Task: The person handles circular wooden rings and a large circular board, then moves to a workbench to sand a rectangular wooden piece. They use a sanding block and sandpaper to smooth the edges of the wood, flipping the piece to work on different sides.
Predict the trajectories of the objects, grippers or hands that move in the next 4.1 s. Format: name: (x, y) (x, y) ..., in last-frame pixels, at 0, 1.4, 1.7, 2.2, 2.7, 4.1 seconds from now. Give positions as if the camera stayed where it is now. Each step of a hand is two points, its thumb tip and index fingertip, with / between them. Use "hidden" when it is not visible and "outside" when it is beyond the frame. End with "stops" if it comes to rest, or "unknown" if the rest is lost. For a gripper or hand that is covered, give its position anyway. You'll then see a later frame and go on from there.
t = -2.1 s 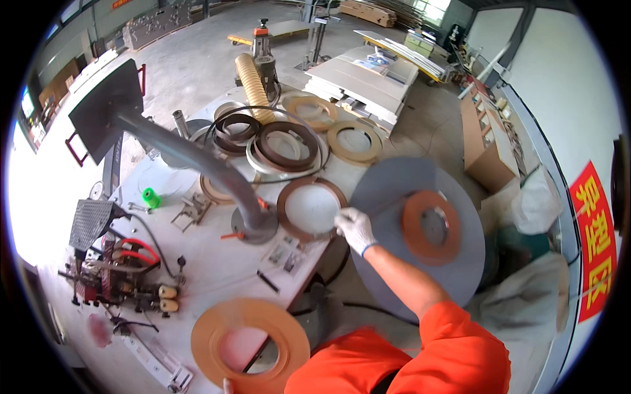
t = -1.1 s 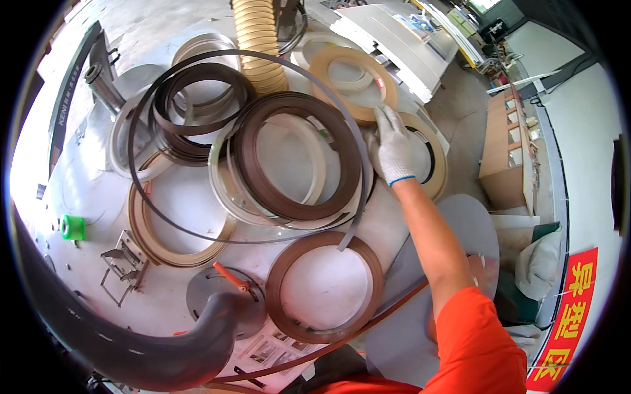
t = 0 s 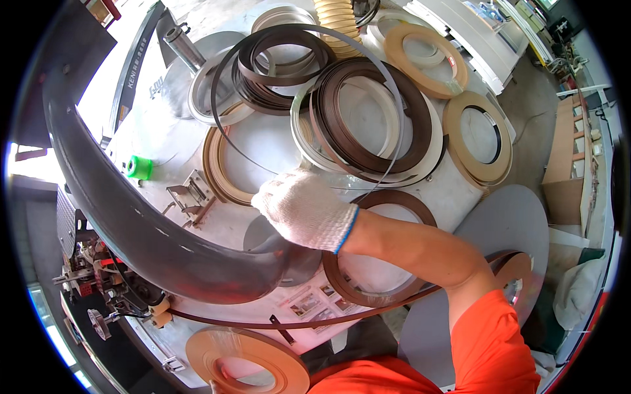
tan edge banding roll: (247, 366) (247, 357) (245, 350) (232, 331) (228, 333) (235, 338)
reddish-brown edge banding roll: (508, 286) (508, 286) (508, 286) (498, 289) (493, 295) (494, 293)
large gray turntable disc: (478, 286) (478, 286) (478, 286) (475, 293) (475, 297) (477, 300)
left hand: (208, 380)/(217, 369) (211, 364)/(219, 354) (208, 356)/(215, 346) (203, 360)/(198, 351) (216, 357)/(201, 352) (228, 362)/(208, 360)
right hand: (273, 212)/(269, 208) (295, 376)/(308, 359) (295, 376)/(306, 353) (458, 331)/(489, 313) (451, 318)/(482, 311) (459, 309)/(487, 298)

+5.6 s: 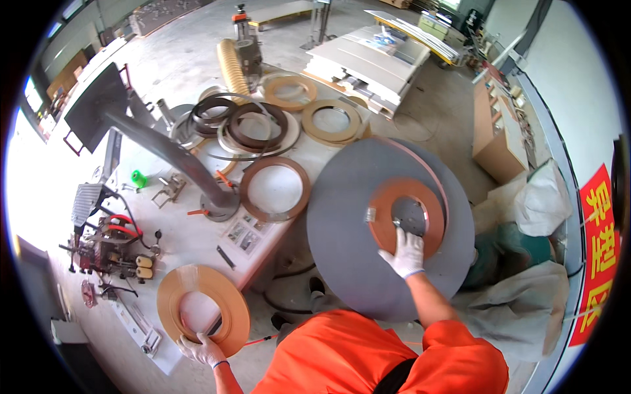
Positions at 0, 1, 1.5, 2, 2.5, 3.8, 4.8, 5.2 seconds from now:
tan edge banding roll: (202, 311) (200, 313) (202, 316) (205, 315) (203, 320) (217, 310) (404, 269) (409, 263)
reddish-brown edge banding roll: (406, 218) (405, 215) (408, 208) (423, 153) (313, 106) (304, 111) stops
left hand: (197, 336)/(180, 336) (194, 335)/(177, 336) (196, 340)/(178, 339) (199, 340)/(181, 340) (200, 345)/(180, 344) (208, 342)/(211, 331) (363, 294)/(356, 267) (373, 289)/(366, 267)
right hand: (381, 254)/(401, 230) (377, 252)/(396, 227) (394, 252)/(409, 221) (416, 141)/(418, 124) (314, 134)/(301, 114) (248, 316)/(246, 307) (444, 288)/(442, 274) (443, 282)/(442, 270)

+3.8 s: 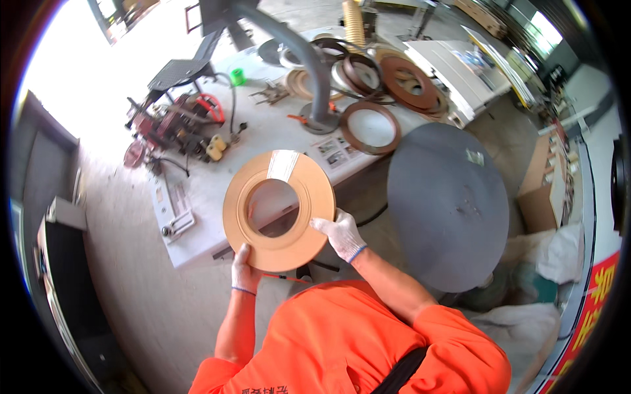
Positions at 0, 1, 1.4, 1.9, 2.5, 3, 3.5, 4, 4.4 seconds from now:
tan edge banding roll: (278, 210) (468, 231) (472, 229) (465, 212) (462, 209) (454, 208) (460, 200) (461, 204) (466, 201)
left hand: (245, 243)/(252, 234) (424, 235)/(422, 213) (434, 234)/(431, 216) (444, 211)/(439, 206) (452, 231)/(445, 229) (421, 219)/(415, 227) (313, 192)/(298, 169) (310, 196)/(303, 172) (305, 199)/(304, 183)
right hand: (315, 220)/(315, 212) (480, 265)/(481, 254) (478, 264)/(479, 254) (485, 222)/(482, 222) (483, 196)/(482, 197) (469, 195)/(479, 188) (441, 218)/(457, 210) (460, 222)/(474, 218) (425, 225)/(448, 215)

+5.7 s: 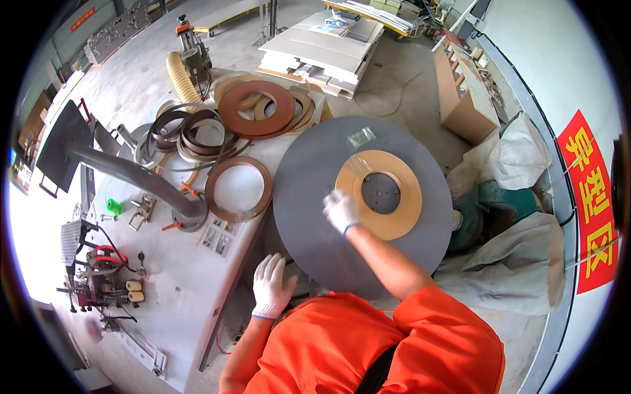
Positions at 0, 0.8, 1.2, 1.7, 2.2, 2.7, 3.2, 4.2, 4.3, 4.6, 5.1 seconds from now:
tan edge banding roll: (379, 194) (379, 194) (379, 194) (379, 194) (379, 194) (379, 194) (376, 196) (372, 210) (372, 212) (361, 262) (342, 278)
small black blade: hidden hidden (252, 289) (261, 306) (201, 258) (195, 244) stops
clear plastic tape scraps: (362, 137) (362, 137) (362, 137) (341, 146) (299, 155) (264, 269) (292, 309) (284, 331) (282, 335) hidden hidden
left hand: (293, 280)/(282, 262) (272, 295)/(274, 290) (246, 290)/(253, 287) (254, 308)/(259, 305) (196, 257)/(201, 258) (260, 280)/(266, 269) (288, 311)/(296, 300) (275, 335)/(277, 322) (272, 339)/(274, 327) (255, 363)/(245, 350) (224, 368)/(223, 365)
right hand: (330, 197)/(331, 199) (301, 247)/(303, 229) (315, 190)/(325, 162) (338, 158)/(344, 157) (313, 156)/(311, 160) (272, 302)/(270, 299) (341, 179)/(344, 174) (283, 261)/(288, 257) (279, 271)/(283, 267) (253, 349)/(256, 345) (229, 356)/(230, 352)

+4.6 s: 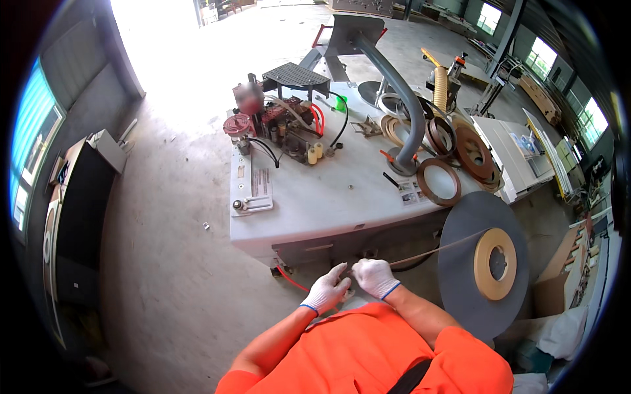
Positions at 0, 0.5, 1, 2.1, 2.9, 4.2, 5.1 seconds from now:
tan edge banding roll: (495, 264) (492, 254) (492, 221) (466, 180) stops
left hand: (348, 281)/(346, 268) (315, 263)/(312, 260) (322, 204)/(312, 201) (320, 186)/(316, 169) (322, 192)/(312, 176) (291, 168)/(285, 165) (282, 149)/(283, 146)
right hand: (353, 273)/(357, 273) (334, 259)/(337, 257) (335, 205)/(340, 210) (326, 183)/(328, 184) (331, 181)/(333, 182) (318, 174)/(319, 174) (322, 175)/(321, 174)

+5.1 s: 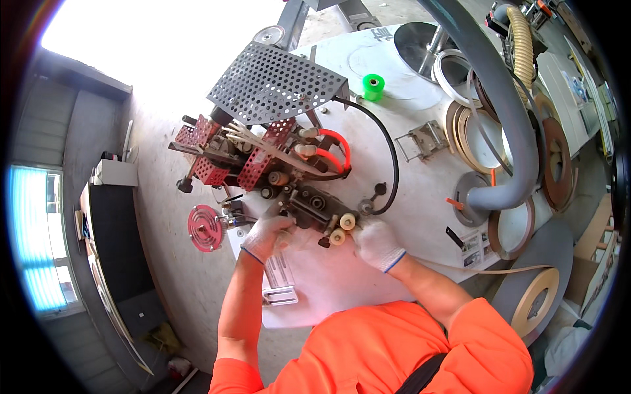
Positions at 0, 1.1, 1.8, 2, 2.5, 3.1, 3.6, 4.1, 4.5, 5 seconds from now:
tan edge banding roll: (536, 302) (537, 317) hidden hidden hidden hidden hidden hidden hidden hidden
left hand: (291, 219)/(292, 197) (287, 228)/(286, 212) (261, 327)/(271, 324) (255, 345)/(264, 342) (232, 372)/(231, 368) (189, 362)/(187, 358) (173, 371)/(175, 368) (161, 366)/(163, 364) (187, 373)/(190, 372) (155, 350)/(155, 348)
right hand: (359, 240)/(358, 235) (369, 237)/(371, 235) (278, 356)/(260, 351) (269, 376)/(252, 372) (230, 379)/(226, 379) (188, 371)/(180, 370) (173, 374)/(173, 371) (162, 368)/(159, 368) (150, 360)/(149, 357) (143, 350)/(143, 344)

